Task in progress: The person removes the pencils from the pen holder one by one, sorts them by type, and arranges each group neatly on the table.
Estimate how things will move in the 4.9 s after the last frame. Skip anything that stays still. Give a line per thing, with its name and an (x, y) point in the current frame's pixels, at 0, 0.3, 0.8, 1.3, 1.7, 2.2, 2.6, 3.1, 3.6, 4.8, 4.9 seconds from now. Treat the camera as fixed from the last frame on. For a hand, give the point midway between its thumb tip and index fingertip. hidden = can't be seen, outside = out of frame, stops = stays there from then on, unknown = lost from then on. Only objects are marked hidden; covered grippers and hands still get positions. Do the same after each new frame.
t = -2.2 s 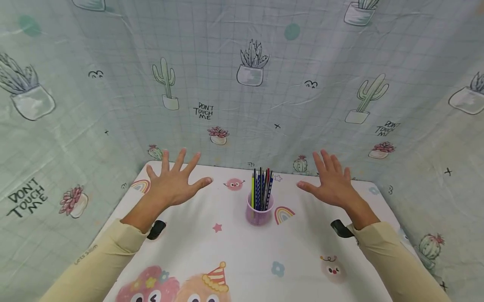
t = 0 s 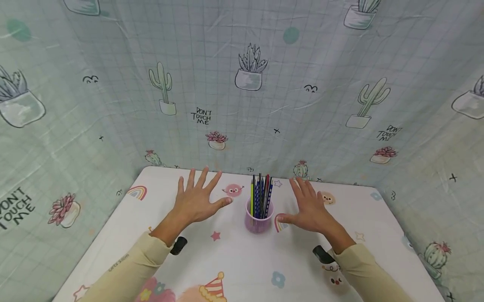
neon yellow-green pencil: (252, 202) (252, 202) (252, 202) (252, 202) (252, 202) (252, 205) (252, 204) (251, 199) (249, 186) (219, 184) (217, 186)
left hand: (223, 186) (227, 188) (234, 191) (243, 188) (251, 186) (254, 187) (253, 186) (250, 179) (246, 167) (219, 162) (217, 164)
right hand: (283, 198) (281, 203) (272, 207) (264, 209) (259, 208) (257, 211) stops

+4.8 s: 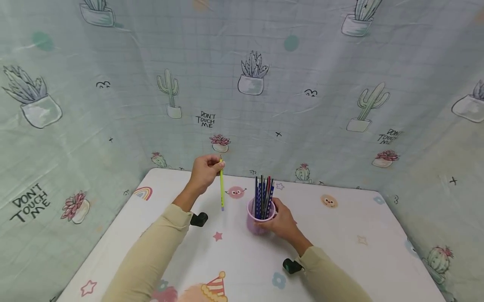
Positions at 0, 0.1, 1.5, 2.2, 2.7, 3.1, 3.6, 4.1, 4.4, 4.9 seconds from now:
neon yellow-green pencil: (222, 185) (219, 186) (196, 208) (188, 214) (187, 219) (187, 222) stops
left hand: (222, 164) (220, 165) (200, 186) (194, 195) (193, 200) (192, 202) (190, 204) (187, 204) (189, 198) (201, 191)

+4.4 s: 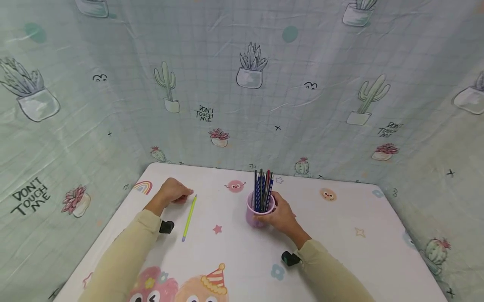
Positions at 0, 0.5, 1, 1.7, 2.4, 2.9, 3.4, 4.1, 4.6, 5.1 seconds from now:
dark striped pencil: hidden hidden hidden hidden hidden hidden hidden (267, 194) (270, 192) (275, 179)
left hand: (189, 194) (201, 186) (222, 186) (249, 195) (262, 203) stops
right hand: (259, 206) (259, 206) (259, 206) (258, 206) (260, 205) (259, 205) (275, 186) (269, 174) (273, 168) (284, 153)

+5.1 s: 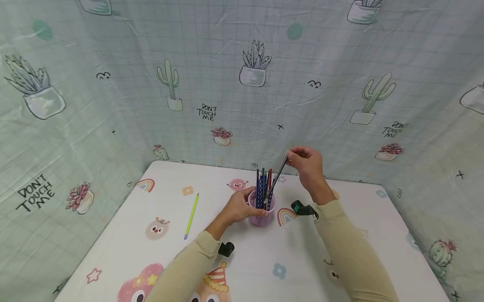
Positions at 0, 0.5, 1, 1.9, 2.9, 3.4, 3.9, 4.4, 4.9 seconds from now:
dark striped pencil: (277, 178) (290, 181) (296, 189) (299, 204) (298, 216) (297, 220) (296, 221) stops
right hand: (287, 152) (299, 148) (297, 158) (295, 175) (294, 186) (293, 191) (292, 195) stops

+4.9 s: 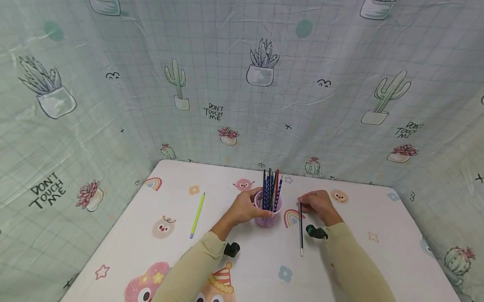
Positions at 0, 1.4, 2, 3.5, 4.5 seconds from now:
left hand: (269, 202) (269, 203) (269, 202) (270, 202) (265, 183)
right hand: (299, 200) (301, 199) (291, 201) (266, 208) (266, 208)

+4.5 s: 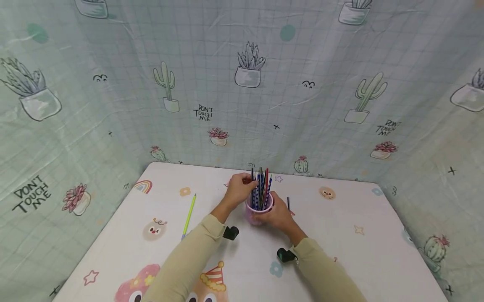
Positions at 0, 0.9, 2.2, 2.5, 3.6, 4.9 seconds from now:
blue pencil with white dots: (253, 191) (253, 184) (227, 190) (221, 193) (206, 203) (195, 209)
left hand: (255, 182) (256, 164) (230, 170) (224, 173) (211, 183) (202, 190)

